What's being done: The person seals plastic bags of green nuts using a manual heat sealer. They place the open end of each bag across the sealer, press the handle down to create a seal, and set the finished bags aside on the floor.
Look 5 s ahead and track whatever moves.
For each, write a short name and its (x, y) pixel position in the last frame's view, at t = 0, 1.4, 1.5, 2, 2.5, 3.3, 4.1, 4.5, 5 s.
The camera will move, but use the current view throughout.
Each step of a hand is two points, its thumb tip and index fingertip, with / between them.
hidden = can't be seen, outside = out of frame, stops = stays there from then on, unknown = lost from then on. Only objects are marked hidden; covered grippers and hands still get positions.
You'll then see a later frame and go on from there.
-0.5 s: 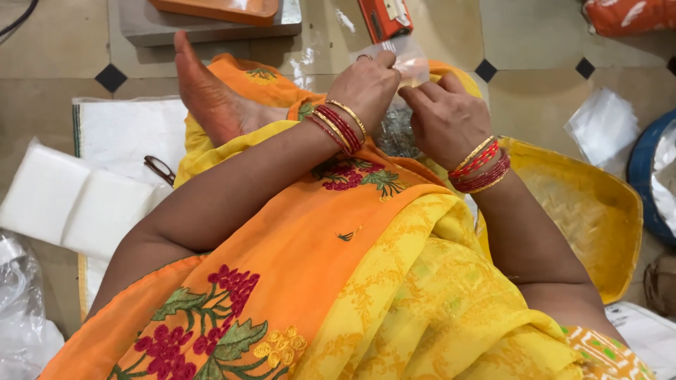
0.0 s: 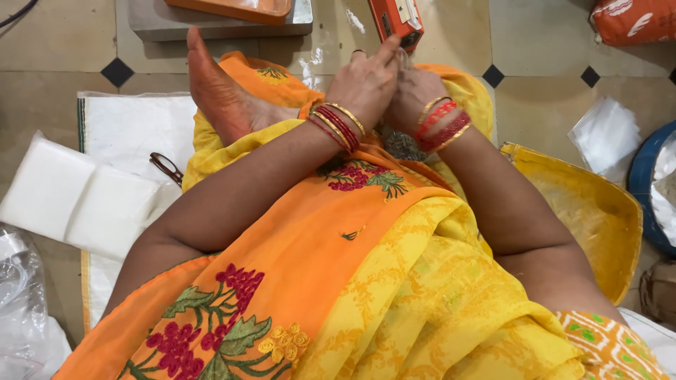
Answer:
clear plastic bag of green nuts: (400, 144) (409, 118) (407, 115) (403, 109) (412, 121) (394, 114) (389, 105) (393, 100) (395, 97)
small clear plastic pouch: hidden hidden hidden (350, 80) (376, 65) (358, 55) (352, 52) (352, 52) (358, 53)
left hand: (383, 76)/(392, 56) (370, 107)/(390, 90) (367, 106)/(387, 89) (372, 107)/(383, 89) (373, 91)/(384, 75) (371, 86)/(375, 71) (369, 100)/(380, 63) (386, 96)/(386, 62) (384, 92)/(389, 62)
right hand: (385, 103)/(387, 90) (407, 158)/(401, 117) (405, 151)/(398, 120) (398, 138)/(401, 101) (417, 138)/(405, 103) (397, 120)/(415, 70) (396, 96)/(408, 61) (398, 89)/(415, 50) (396, 86)/(417, 40)

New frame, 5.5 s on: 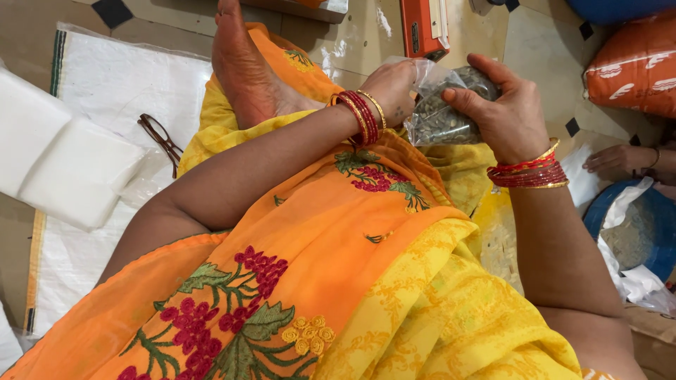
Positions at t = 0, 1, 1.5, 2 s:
clear plastic bag of green nuts: (451, 108) (539, 165) (531, 166) (528, 164)
small clear plastic pouch: (412, 66) (496, 130) (485, 135) (480, 135)
left hand: (412, 98)/(431, 74) (490, 151)/(507, 131) (485, 159)/(499, 129) (479, 160)/(494, 129)
right hand: (447, 95)/(470, 61) (536, 150)/(564, 109) (531, 158)/(557, 117) (535, 153)/(542, 119)

